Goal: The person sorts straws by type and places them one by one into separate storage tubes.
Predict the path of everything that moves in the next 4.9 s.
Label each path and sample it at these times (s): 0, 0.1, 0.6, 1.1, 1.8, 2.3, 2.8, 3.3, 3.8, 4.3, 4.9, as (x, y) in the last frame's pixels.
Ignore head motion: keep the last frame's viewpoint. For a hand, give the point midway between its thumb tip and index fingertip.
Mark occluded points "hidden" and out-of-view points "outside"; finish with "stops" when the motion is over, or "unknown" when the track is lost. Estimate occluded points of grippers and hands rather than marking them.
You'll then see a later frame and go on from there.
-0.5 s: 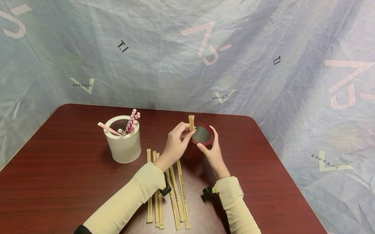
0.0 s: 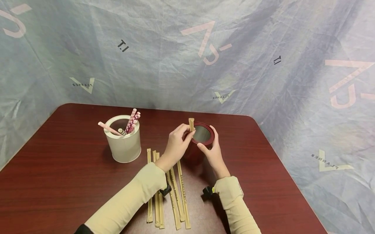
paper-wrapped straw: (149, 187) (149, 187) (149, 187) (149, 187) (149, 187) (149, 187) (149, 187) (149, 187) (149, 185) (148, 185) (145, 177)
left hand: (195, 131) (195, 131) (194, 133) (192, 128) (177, 131) (169, 144) (160, 158) (154, 169) (150, 173) (149, 174) (150, 164)

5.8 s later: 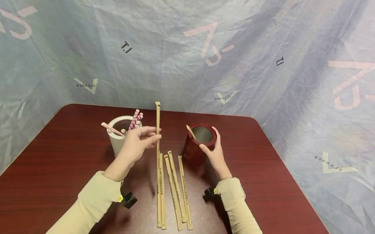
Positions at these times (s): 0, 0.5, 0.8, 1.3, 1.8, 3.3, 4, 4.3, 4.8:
paper-wrapped straw: (158, 146) (151, 117) (160, 120) (168, 124) (174, 125) (189, 130) stops
left hand: (159, 134) (154, 117) (163, 118) (170, 123) (175, 123) (192, 130) (174, 134) (165, 143) (161, 162)

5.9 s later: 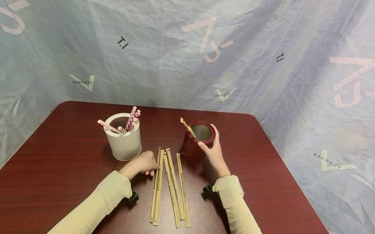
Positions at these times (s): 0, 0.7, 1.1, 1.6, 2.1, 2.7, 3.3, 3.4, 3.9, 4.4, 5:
paper-wrapped straw: (156, 185) (154, 180) (154, 181) (155, 174) (156, 152) (150, 129) (161, 137) (166, 136) (179, 140) (185, 135) (189, 129)
left hand: (156, 169) (159, 165) (160, 165) (160, 155) (158, 143) (151, 128) (165, 135) (170, 136) (183, 139) (188, 136) (192, 131)

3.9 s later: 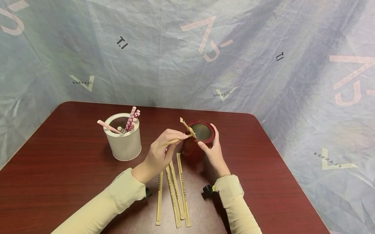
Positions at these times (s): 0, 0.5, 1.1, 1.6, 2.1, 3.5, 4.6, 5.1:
paper-wrapped straw: (178, 140) (185, 135) (189, 129) (190, 131) (195, 132) stops
left hand: (183, 139) (188, 136) (191, 131) (193, 134) (194, 133) (162, 160) (161, 172) (160, 167)

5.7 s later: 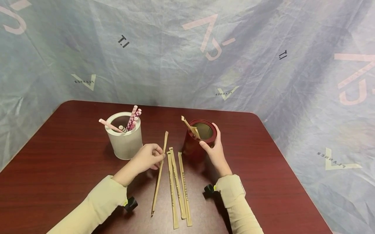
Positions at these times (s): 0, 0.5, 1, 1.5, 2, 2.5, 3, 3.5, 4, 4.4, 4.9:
paper-wrapped straw: (160, 174) (161, 164) (162, 135) (159, 127) (169, 130) (176, 132) (179, 129) (184, 128) (189, 127) (190, 126) (196, 128)
left hand: (164, 156) (162, 150) (164, 135) (162, 128) (173, 130) (179, 132) (182, 130) (186, 128) (191, 128) (193, 129) (194, 131)

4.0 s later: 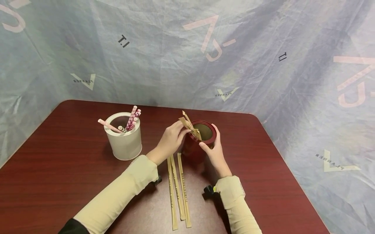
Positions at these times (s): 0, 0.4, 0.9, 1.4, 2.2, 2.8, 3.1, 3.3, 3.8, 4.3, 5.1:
paper-wrapped straw: (172, 191) (172, 191) (172, 191) (172, 191) (172, 191) (172, 191) (172, 191) (172, 191) (159, 189) (163, 180) (163, 162)
left hand: (191, 129) (193, 130) (194, 132) (186, 131) (172, 147) (169, 159) (171, 159) (171, 159) (169, 162) (171, 156) (166, 143)

